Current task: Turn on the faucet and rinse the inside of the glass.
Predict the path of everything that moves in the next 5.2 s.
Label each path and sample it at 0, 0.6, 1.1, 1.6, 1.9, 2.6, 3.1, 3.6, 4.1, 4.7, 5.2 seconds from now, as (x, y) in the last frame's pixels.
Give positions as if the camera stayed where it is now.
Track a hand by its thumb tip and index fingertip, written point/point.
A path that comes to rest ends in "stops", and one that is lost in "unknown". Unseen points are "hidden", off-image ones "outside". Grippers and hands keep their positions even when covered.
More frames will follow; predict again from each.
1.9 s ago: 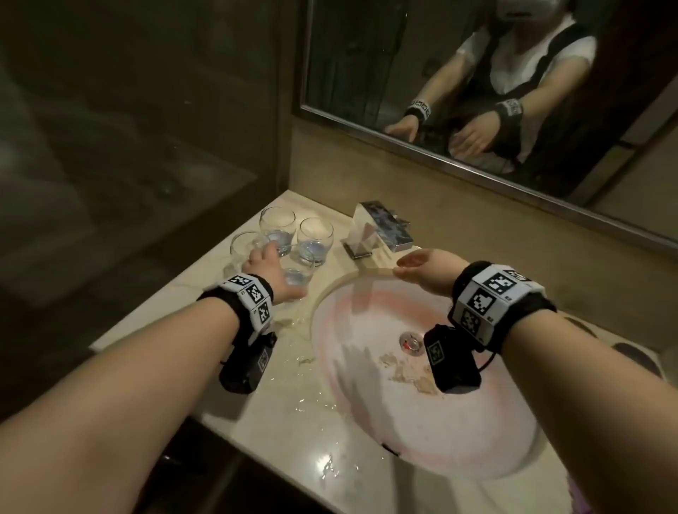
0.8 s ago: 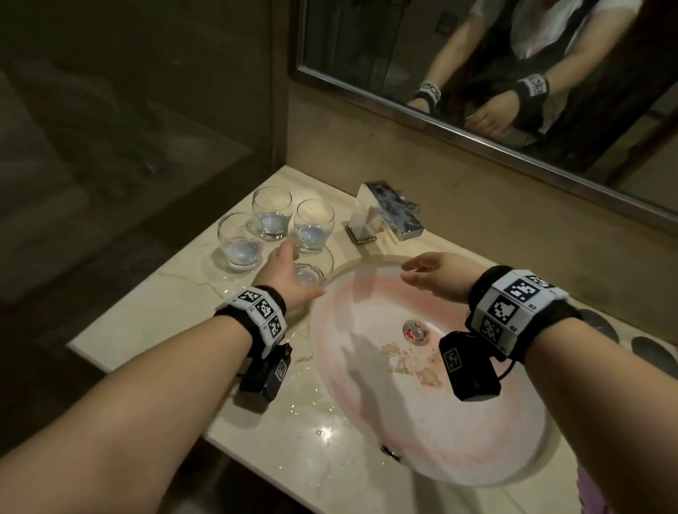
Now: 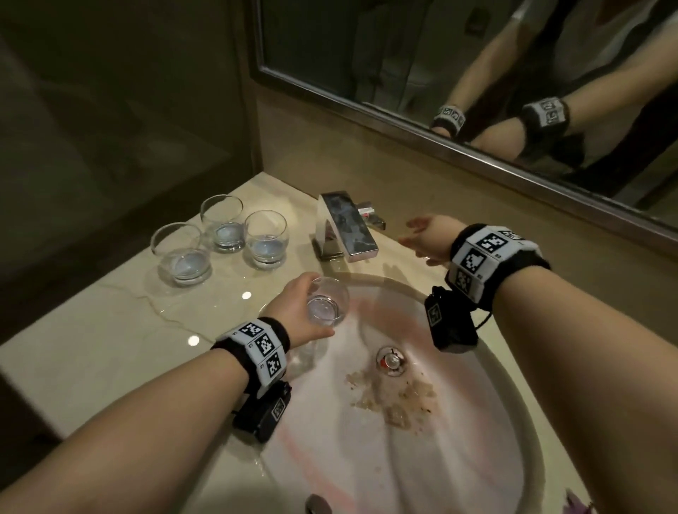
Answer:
clear drinking glass: (326, 301) (339, 293) (341, 289) (346, 286) (351, 294) (359, 292) (394, 305) (374, 296) (359, 291) (355, 291) (371, 300)
left hand: (337, 332)/(317, 274) (349, 319)/(332, 269) (353, 314)/(332, 261) (358, 312)/(334, 261) (367, 312)/(338, 274) (350, 315)/(323, 269) (356, 323)/(332, 277) (344, 310)/(324, 272) (337, 301)/(323, 271) (333, 293)/(324, 269) (326, 287)/(323, 267)
right hand: (396, 236)/(408, 223) (384, 227)/(381, 227) (383, 231)/(381, 218) (387, 232)/(382, 207) (354, 333)/(363, 274) (343, 317)/(363, 271) (408, 317)/(389, 273) (369, 327)/(384, 277) (352, 314)/(373, 272) (345, 318)/(366, 274) (370, 324)/(383, 276)

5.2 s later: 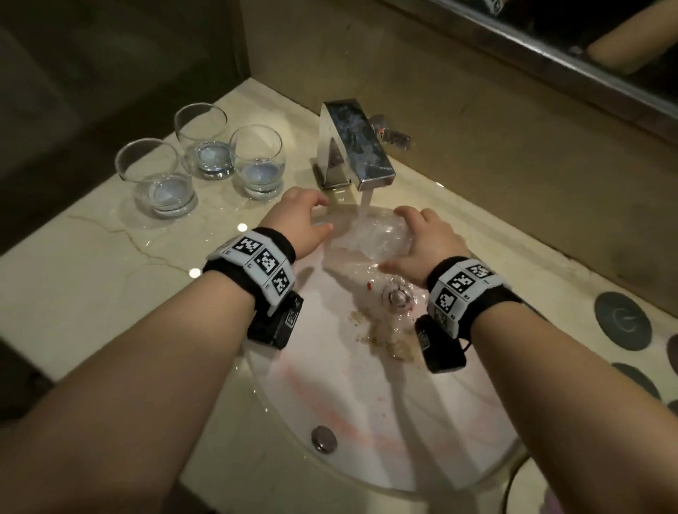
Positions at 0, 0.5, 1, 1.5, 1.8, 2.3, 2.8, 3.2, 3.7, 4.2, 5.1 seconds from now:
clear drinking glass: (381, 235) (413, 238) (367, 230) (365, 226) (364, 228) (379, 228) (410, 263) (364, 220) stops
left hand: (330, 220)/(327, 196) (341, 228)/(341, 208) (327, 240)/(327, 223) (321, 244)/(323, 226) (322, 243)/(323, 226) (331, 241)/(328, 223) (352, 256)/(349, 248) (352, 232)/(356, 231) (352, 230)/(352, 220) (353, 229)/(350, 217) (355, 222)/(352, 215)
right hand: (379, 262)/(395, 207) (402, 262)/(428, 213) (352, 257)/(382, 207) (351, 250)/(382, 204) (348, 254)/(378, 206) (367, 255)/(393, 207) (414, 281)/(410, 221) (348, 247)/(371, 201) (359, 230)/(371, 202) (358, 219)/(367, 201) (367, 224)/(372, 203)

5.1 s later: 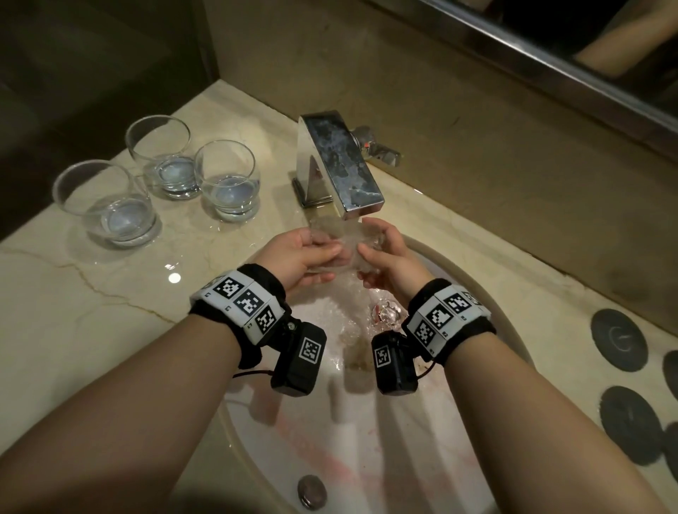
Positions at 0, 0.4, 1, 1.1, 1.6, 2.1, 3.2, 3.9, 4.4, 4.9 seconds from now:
left hand: (340, 249)/(337, 242) (339, 253)/(335, 245) (342, 260)/(333, 245) (343, 261)/(334, 245) (344, 259)/(338, 245) (343, 250)/(339, 237) (339, 248)/(336, 233) (329, 243)/(329, 238) (319, 239)/(328, 254) (323, 240)/(335, 258)
right hand: (353, 249)/(358, 224) (361, 221)/(353, 234) (351, 243)/(358, 229) (352, 239)/(359, 230) (360, 228)/(358, 229) (351, 244)/(359, 229) (349, 240)/(361, 228) (341, 262)/(360, 227) (326, 261)/(353, 216) (326, 265)/(364, 205)

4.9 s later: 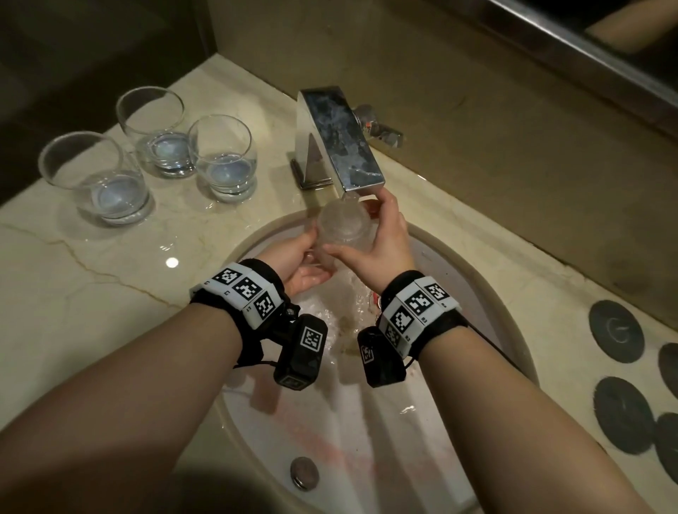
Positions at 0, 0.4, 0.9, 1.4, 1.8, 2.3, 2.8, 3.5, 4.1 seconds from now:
left hand: (321, 222)/(333, 241) (318, 224)/(330, 238) (314, 230)/(322, 234) (329, 232)/(331, 223) (329, 238)/(326, 221) (326, 225)/(331, 217) (331, 230)/(336, 214) (325, 215)/(333, 206) (332, 244)/(333, 231)
right hand: (323, 248)/(363, 187) (322, 250)/(361, 188) (338, 241)/(359, 196) (345, 235)/(359, 210) (340, 220)/(348, 218) (372, 202)/(350, 222) (354, 224)/(358, 213) (352, 212)/(358, 203) (345, 239)/(361, 226)

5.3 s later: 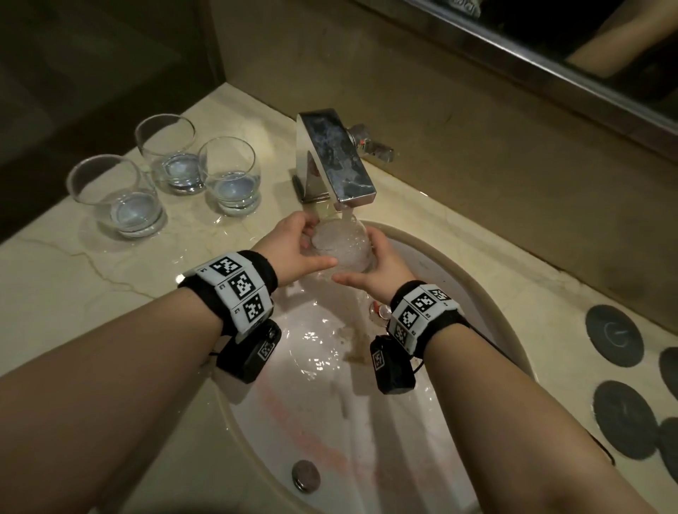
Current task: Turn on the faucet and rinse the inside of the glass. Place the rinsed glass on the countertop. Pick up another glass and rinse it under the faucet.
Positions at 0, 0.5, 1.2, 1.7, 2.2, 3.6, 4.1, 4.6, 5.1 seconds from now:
clear drinking glass: (341, 244) (336, 232) (360, 248) (330, 257) (115, 278) (37, 242) stops
clear drinking glass: (118, 196) (118, 196) (118, 196) (118, 196) (118, 196) (155, 208) (395, 353) (380, 282) (345, 235)
left hand: (335, 258)/(315, 216) (298, 243)/(317, 252) (318, 254)/(326, 261) (298, 271)/(299, 258) (107, 295)/(129, 297) (55, 238)/(49, 176) (276, 305)/(273, 269) (287, 292)/(287, 268) (285, 242)/(287, 228)
right hand: (331, 277)/(351, 230) (318, 250)/(351, 209) (345, 274)/(358, 216) (316, 286)/(357, 225) (235, 287)/(261, 260) (108, 232)/(184, 168) (359, 371)/(431, 302) (354, 306)/(396, 246) (326, 261)/(357, 211)

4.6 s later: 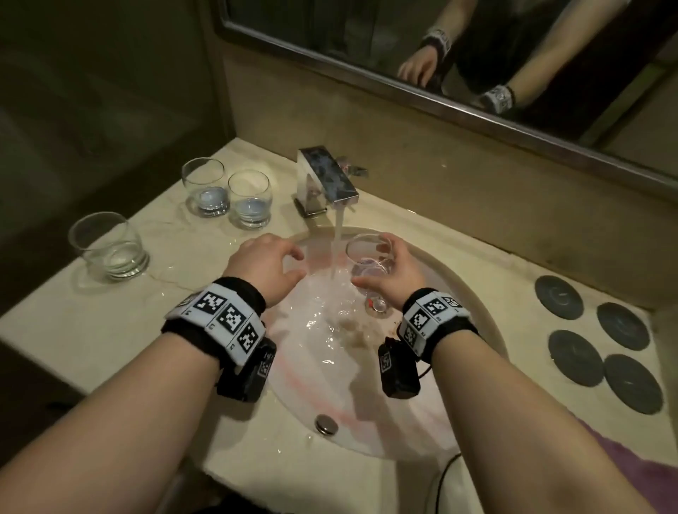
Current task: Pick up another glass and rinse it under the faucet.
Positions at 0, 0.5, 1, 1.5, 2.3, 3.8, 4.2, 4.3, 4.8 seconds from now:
clear drinking glass: (370, 261) (339, 236) (338, 234) (347, 234) (345, 252) (338, 230) stops
left hand: (303, 267)/(301, 253) (296, 240)/(295, 232) (309, 250)/(309, 241) (312, 248)/(311, 239) (339, 253)/(343, 258) (334, 235)/(330, 226) (336, 227)/(333, 224) (333, 224)/(331, 221) (339, 231)/(333, 223)
right hand: (352, 278)/(379, 235) (327, 256)/(347, 218) (325, 257)/(340, 215) (336, 255)/(349, 213) (351, 273)/(345, 227) (343, 235)/(352, 220) (348, 220)/(341, 233) (342, 235)/(347, 222) (344, 235)/(350, 226)

